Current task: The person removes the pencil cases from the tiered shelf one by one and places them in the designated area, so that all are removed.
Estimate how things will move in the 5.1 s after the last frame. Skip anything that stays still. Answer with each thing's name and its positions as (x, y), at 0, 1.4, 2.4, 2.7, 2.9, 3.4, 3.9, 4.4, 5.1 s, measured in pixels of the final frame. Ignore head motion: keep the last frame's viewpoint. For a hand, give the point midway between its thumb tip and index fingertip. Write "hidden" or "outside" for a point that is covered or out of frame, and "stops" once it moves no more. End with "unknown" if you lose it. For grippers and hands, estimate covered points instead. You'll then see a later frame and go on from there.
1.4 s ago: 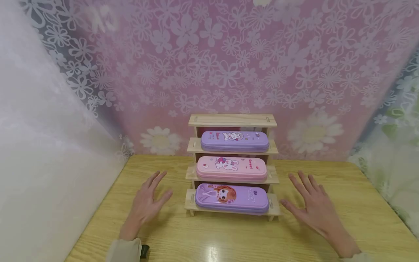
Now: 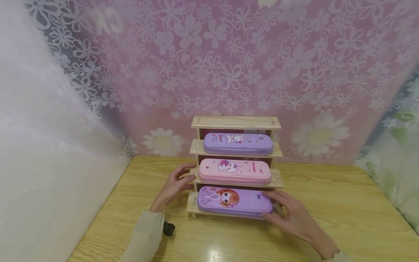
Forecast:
purple pencil case with red-haired girl: (234, 202) (258, 208) (297, 216) (304, 215) (310, 215) (322, 211) (329, 205) (330, 195) (318, 190)
right hand: (266, 205) (284, 212) (325, 220) (333, 220) (339, 220) (353, 217) (360, 215) (357, 206) (334, 200)

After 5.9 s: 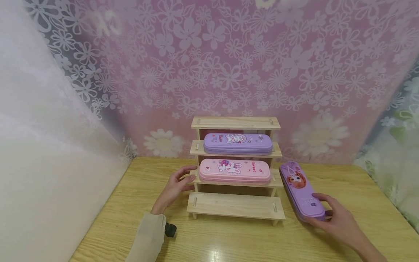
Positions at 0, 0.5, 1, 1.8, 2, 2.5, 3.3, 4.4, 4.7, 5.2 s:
pink pencil case with bunny: (234, 170) (234, 170) (234, 170) (234, 170) (234, 170) (235, 171) (236, 172) (253, 178) (258, 179) (273, 178)
right hand: (313, 206) (311, 205) (303, 190) (278, 177) (272, 174) (267, 172) (266, 177) (281, 185) (287, 187) (304, 190)

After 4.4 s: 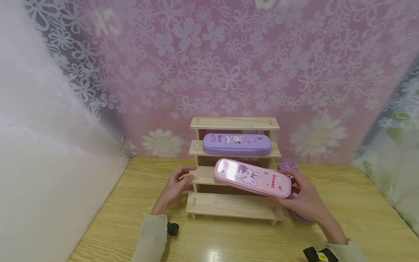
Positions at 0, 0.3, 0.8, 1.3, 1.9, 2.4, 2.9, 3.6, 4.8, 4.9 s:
pink pencil case with bunny: (252, 178) (257, 179) (272, 178) (290, 180) (306, 183) (319, 183) (329, 182) (337, 182) (329, 187) (329, 188)
right hand: (280, 185) (286, 187) (302, 190) (320, 192) (339, 194) (352, 196) (360, 197) (361, 195) (344, 201) (344, 202)

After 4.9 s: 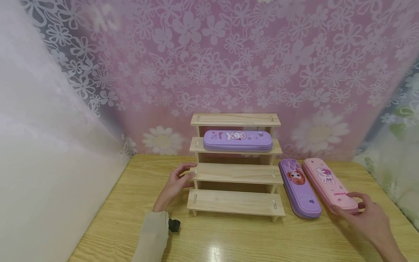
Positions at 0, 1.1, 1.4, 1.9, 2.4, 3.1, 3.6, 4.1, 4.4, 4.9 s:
purple pencil case with bunny: (238, 140) (238, 140) (238, 140) (238, 140) (238, 140) (238, 140) (236, 142) (236, 145) (235, 146) (238, 150)
right hand: (345, 199) (328, 182) (315, 173) (293, 158) (277, 144) (268, 139) (265, 143) (262, 149) (259, 152) (262, 159)

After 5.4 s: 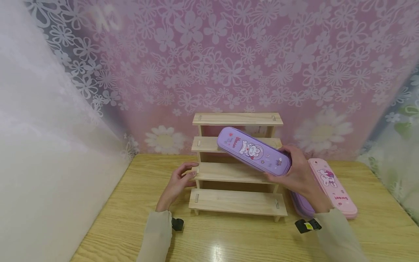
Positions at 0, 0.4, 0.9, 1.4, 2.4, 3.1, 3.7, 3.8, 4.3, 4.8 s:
purple pencil case with bunny: (253, 152) (264, 151) (278, 153) (297, 155) (327, 164) (348, 176) (364, 181) (367, 183) (372, 187) (367, 187)
right hand: (277, 162) (287, 164) (300, 167) (319, 172) (348, 182) (369, 192) (384, 191) (387, 191) (393, 194) (388, 200)

